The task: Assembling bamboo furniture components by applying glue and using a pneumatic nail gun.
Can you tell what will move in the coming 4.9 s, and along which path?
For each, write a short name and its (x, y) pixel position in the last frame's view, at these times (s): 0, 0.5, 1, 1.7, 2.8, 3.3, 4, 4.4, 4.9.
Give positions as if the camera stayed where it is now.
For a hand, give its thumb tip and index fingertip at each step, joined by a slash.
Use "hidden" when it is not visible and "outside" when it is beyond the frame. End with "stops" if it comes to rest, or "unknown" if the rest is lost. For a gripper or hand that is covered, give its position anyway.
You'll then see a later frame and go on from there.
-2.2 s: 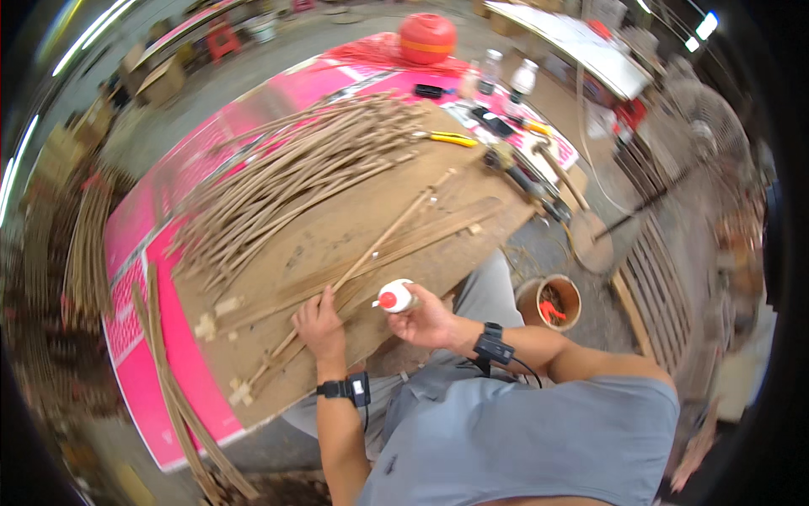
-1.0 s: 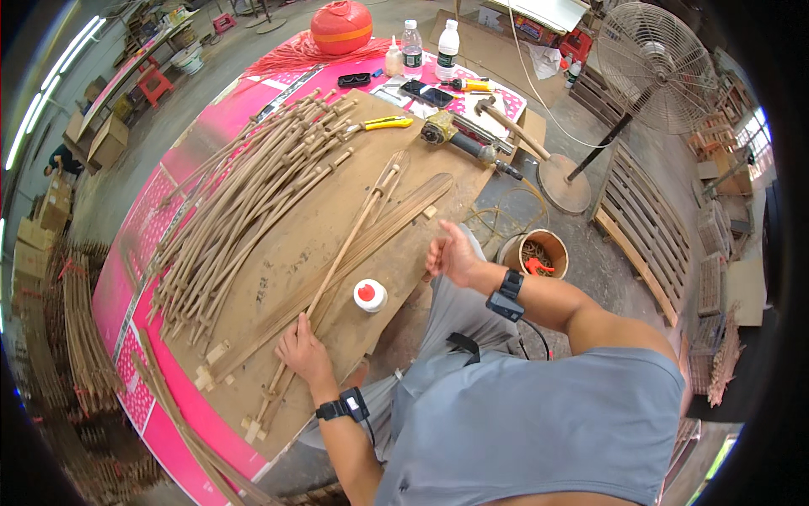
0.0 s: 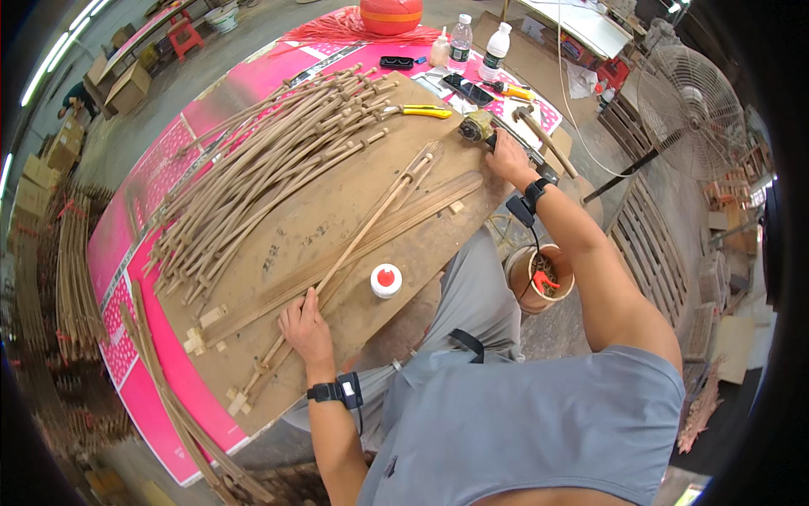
pneumatic nail gun: (498, 139) (484, 121) (404, 211) (400, 212) (376, 230) (415, 196) (502, 145) stops
left hand: (314, 301)/(312, 289) (317, 302)/(314, 290) (319, 301)/(316, 289) (321, 298)/(317, 287) (320, 297)/(319, 286) (323, 296)/(320, 286) (319, 303)/(309, 290) (270, 285)/(258, 273) (239, 223)/(230, 212)
right hand: (489, 154)/(497, 131) (466, 136)/(472, 127) (400, 233)/(402, 216) (397, 233)/(402, 217) (375, 253)/(386, 234) (402, 215)/(414, 201) (499, 162)/(497, 133) (432, 259)/(422, 228) (378, 310)/(371, 280)

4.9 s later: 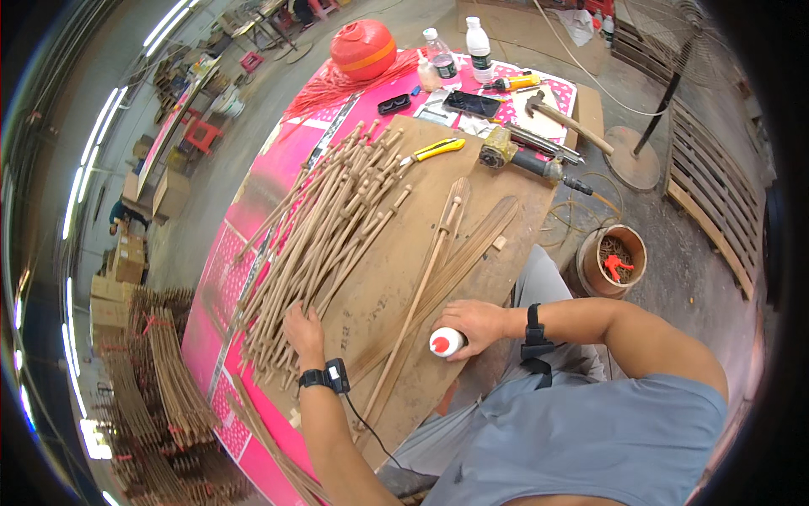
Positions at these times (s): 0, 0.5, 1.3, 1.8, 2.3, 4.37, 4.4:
thin bamboo rod with knobs: hidden hidden hidden (373, 297) (401, 314) (395, 329) (396, 327)
left hand: (310, 310)/(299, 303) (302, 303)/(295, 298) (301, 289)/(296, 271) (346, 338)/(343, 326) (378, 345)/(376, 338) (396, 338)/(389, 327) (397, 338)/(389, 326)

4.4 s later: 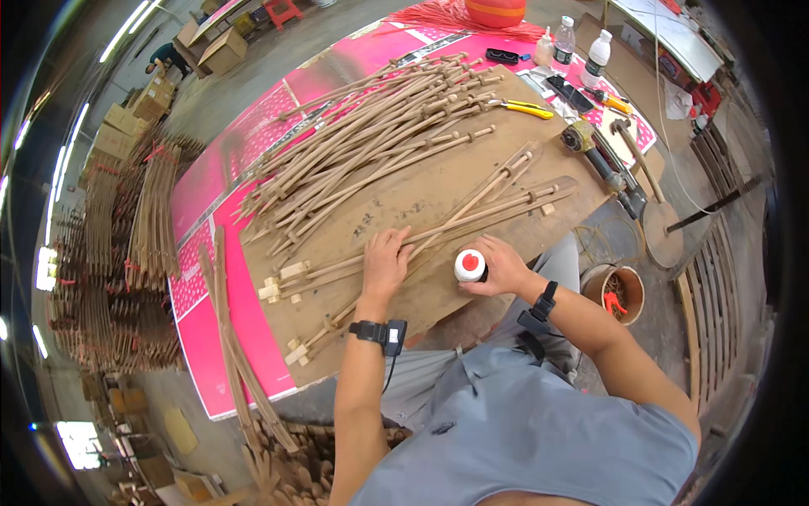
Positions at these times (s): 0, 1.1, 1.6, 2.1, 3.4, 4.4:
white glue bottle with red nozzle: (470, 264) (449, 264) (522, 228) (577, 216) (560, 209) (554, 222)
thin bamboo rod with knobs: (416, 237) (432, 222) (433, 221) (438, 221) (434, 219) (429, 225)
left hand: (411, 247)/(410, 232) (390, 241)/(393, 231) stops
right hand: (464, 286)/(465, 255) (469, 248)/(434, 280) (526, 226)/(515, 217) (561, 224)/(584, 207) (544, 215)/(566, 200) (538, 230)/(560, 209)

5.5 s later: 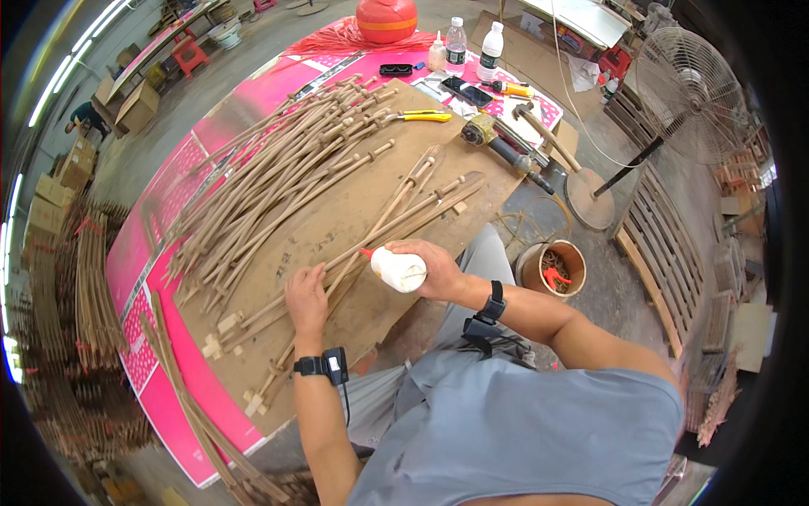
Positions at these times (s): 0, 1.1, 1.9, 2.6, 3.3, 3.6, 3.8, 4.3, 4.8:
white glue bottle with red nozzle: (397, 268) (390, 268) (262, 331) (253, 334) (259, 329) (267, 315) (321, 271) (374, 284) (387, 274)
thin bamboo rod with knobs: (344, 257) (338, 261) (341, 246) (332, 249) (347, 241) (345, 245) (334, 252) (339, 257) (355, 246)
left hand: (321, 277)/(322, 267) (326, 276)/(326, 268) (346, 261)/(334, 246) (316, 269)/(297, 243) (346, 258)/(327, 244) (357, 256)/(349, 242) (338, 261)/(337, 246) (320, 274)/(323, 265) (313, 277)/(314, 267)
right hand: (399, 277)/(394, 252) (390, 286)/(392, 247) (293, 327)/(270, 299) (289, 320)/(260, 304) (291, 321)/(269, 302) (300, 314)/(290, 280) (347, 260)/(345, 247) (388, 267)/(370, 294) (396, 258)/(391, 291)

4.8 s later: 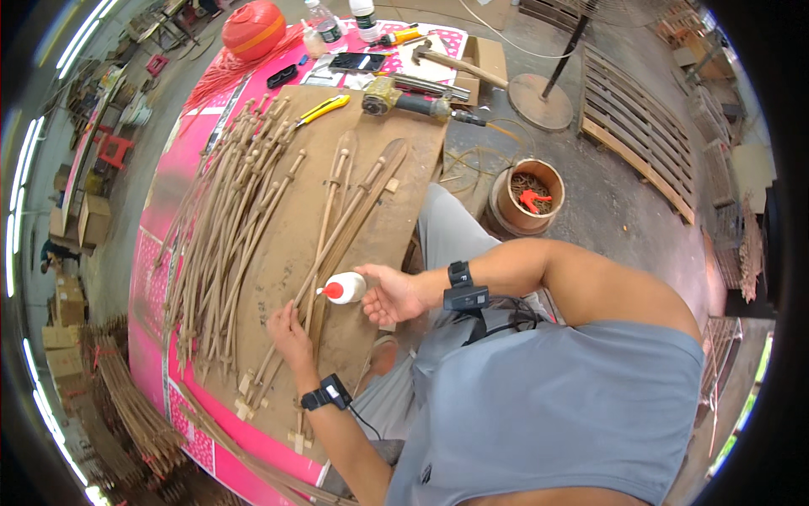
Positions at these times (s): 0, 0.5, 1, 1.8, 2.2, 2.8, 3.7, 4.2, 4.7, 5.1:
pneumatic nail gun: (407, 100) (407, 100) (407, 100) (407, 100) (407, 100) (414, 93) (327, 217) (326, 231) stops
thin bamboo rod with knobs: (317, 264) (353, 194) (316, 260) (316, 263) (318, 269) (320, 280) stops
left hand: (294, 311)/(291, 301) (283, 313)/(281, 305) (307, 310)/(307, 300) (289, 316)/(287, 307) (296, 312)/(293, 303) (306, 313)/(302, 304) (306, 307)/(301, 299) stops
right hand: (355, 263)/(363, 297) (668, 363)/outside (635, 423)/outside (400, 196)/(332, 176) (400, 133)/(390, 105) (419, 108)/(417, 82) (342, 228)/(330, 212) (338, 244)/(340, 224) stops

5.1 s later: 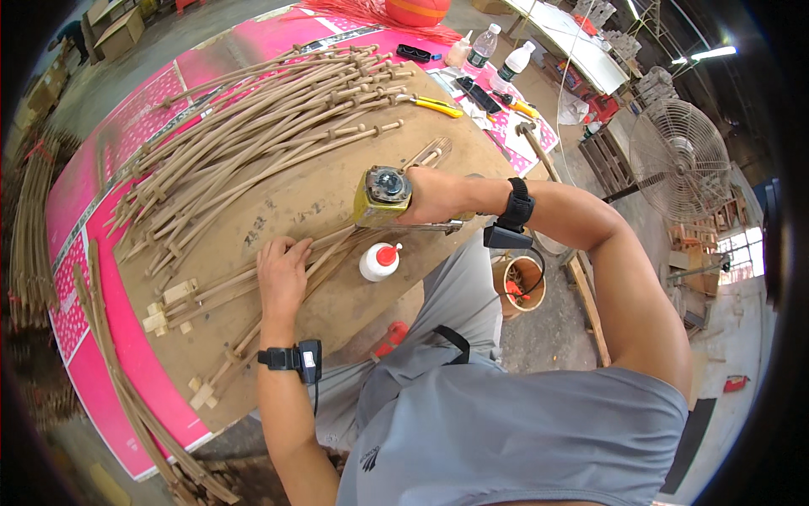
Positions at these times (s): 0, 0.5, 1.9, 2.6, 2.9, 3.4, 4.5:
pneumatic nail gun: (404, 201) (403, 204) (487, 152) stops
crossed bamboo slat frame with attached rod: (331, 253) (331, 253) (327, 233) (331, 252) (300, 264) (229, 339) (246, 404)
thin bamboo rod with knobs: (331, 238) (329, 240) (324, 224) (329, 239) (300, 249) (228, 303) (259, 430)
left hand: (306, 252)/(307, 242) (305, 254)/(305, 245) (303, 277)/(284, 234) (324, 281)/(306, 240) (303, 285)/(282, 241) (248, 386)/(200, 359) (301, 443)/(259, 417)
right hand: (396, 221)/(400, 207) (396, 225)/(402, 209) (483, 170)/(493, 146) (421, 277)/(417, 256) (394, 297)/(387, 262) (366, 299)/(368, 247) (393, 332)/(390, 301)

